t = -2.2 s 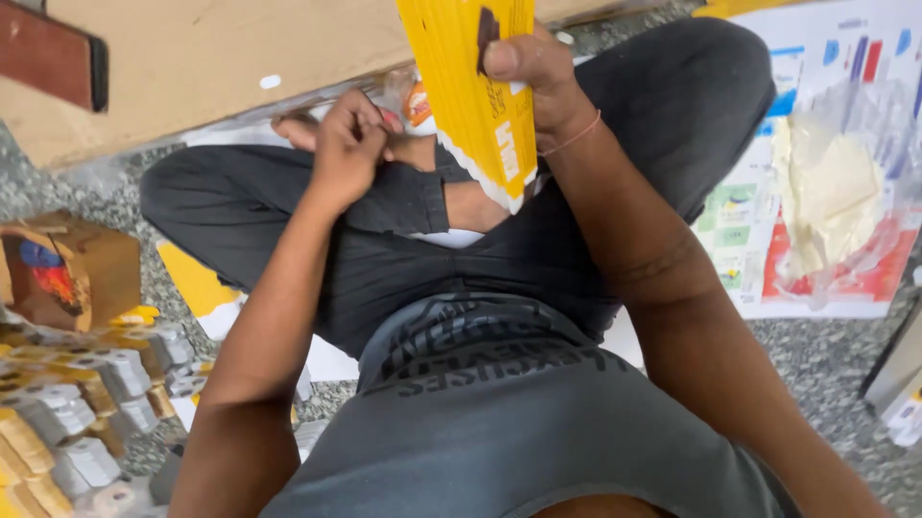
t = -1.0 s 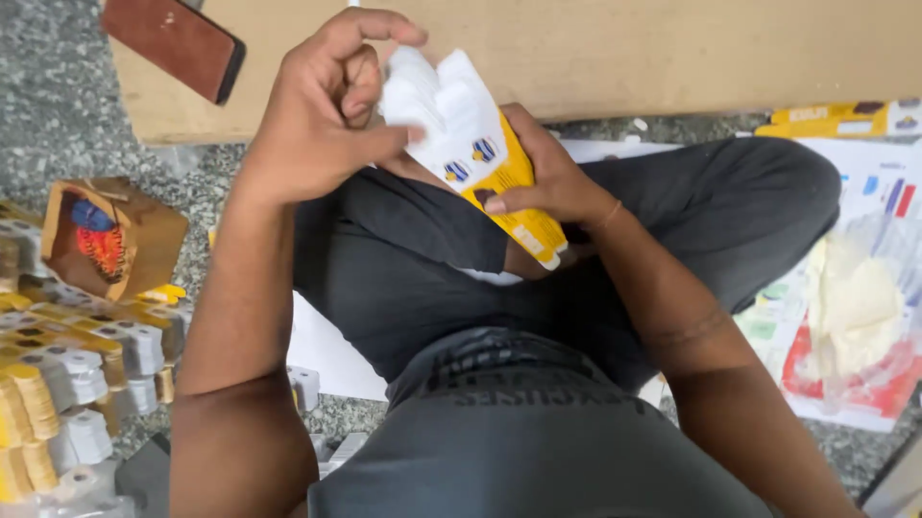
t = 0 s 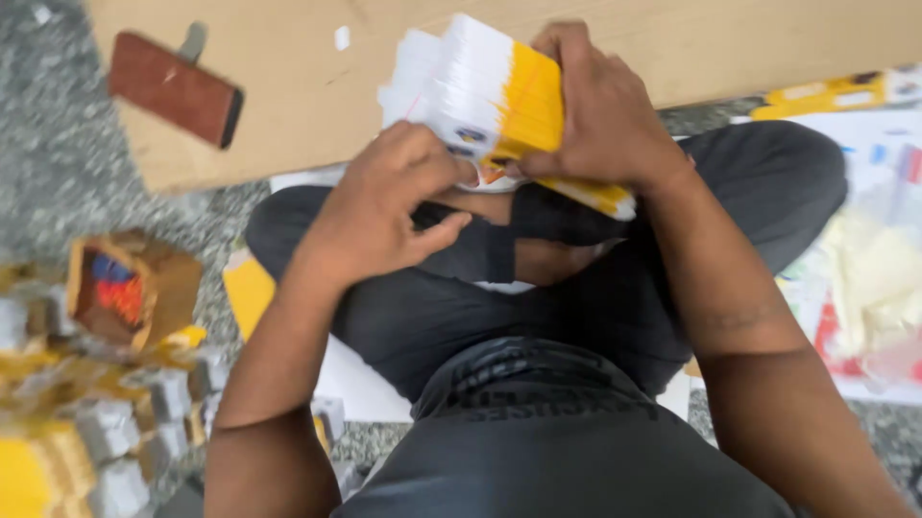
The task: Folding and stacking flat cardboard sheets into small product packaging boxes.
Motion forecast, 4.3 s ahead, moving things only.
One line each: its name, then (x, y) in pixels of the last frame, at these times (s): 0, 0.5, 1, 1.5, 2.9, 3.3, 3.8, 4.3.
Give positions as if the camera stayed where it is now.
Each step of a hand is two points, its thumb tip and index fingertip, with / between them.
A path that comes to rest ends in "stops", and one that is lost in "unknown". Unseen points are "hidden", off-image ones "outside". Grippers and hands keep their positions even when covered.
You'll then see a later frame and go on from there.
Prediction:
stack of yellow and white flat cartons: (497, 112) (531, 12) (545, 43) (541, 30) (567, 11) (565, 15) (551, 4) outside
left hand: (466, 225)/(474, 182) (514, 83)/(526, 37) (534, 85)/outside (540, 58)/(549, 3) (545, 80)/outside (515, 43)/outside (512, 47)/outside outside
right hand: (510, 169)/(540, 45) (523, 75)/outside (643, 28)/(692, 22) (622, 103)/(657, 94) outside outside unknown

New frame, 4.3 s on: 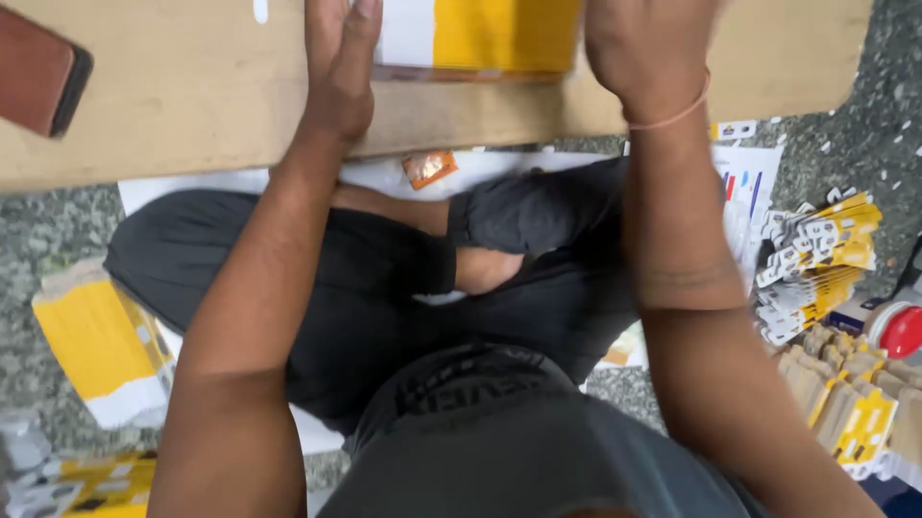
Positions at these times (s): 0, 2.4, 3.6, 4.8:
stack of yellow and white flat cartons: (464, 32) (435, 38) (435, 68) (251, 348)
left hand: (382, 7)/outside outside (392, 32)/outside (375, 341)/(288, 276)

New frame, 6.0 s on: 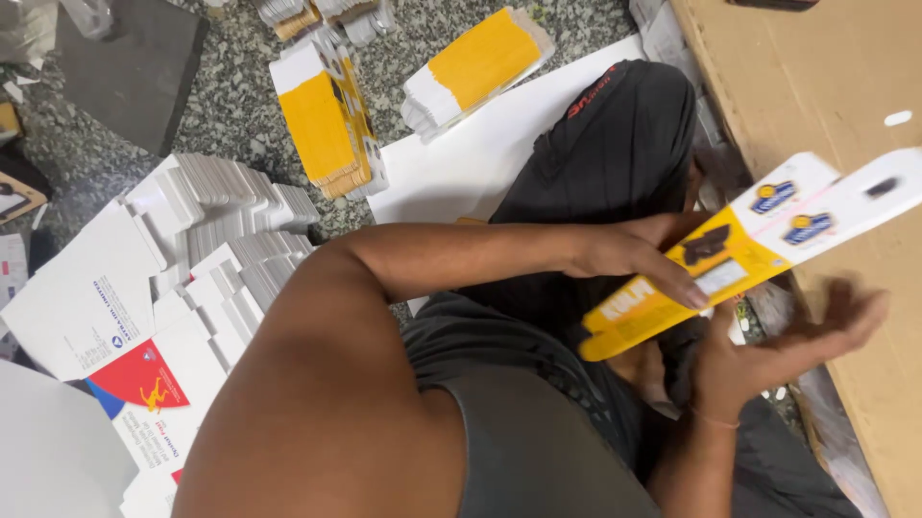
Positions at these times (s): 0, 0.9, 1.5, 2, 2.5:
stack of yellow and white flat cartons: (742, 248) (608, 266) (306, 85) (297, 64) (302, 73)
left hand: (695, 307)/(744, 256) (620, 279)/(654, 260) (331, 75)/outside (321, 51)/outside (504, 123)/(519, 88)
right hand: (718, 300)/(860, 299) (618, 280)/(638, 261) (631, 261)/(677, 237) (633, 266)/(670, 236) (637, 308)/(636, 300)

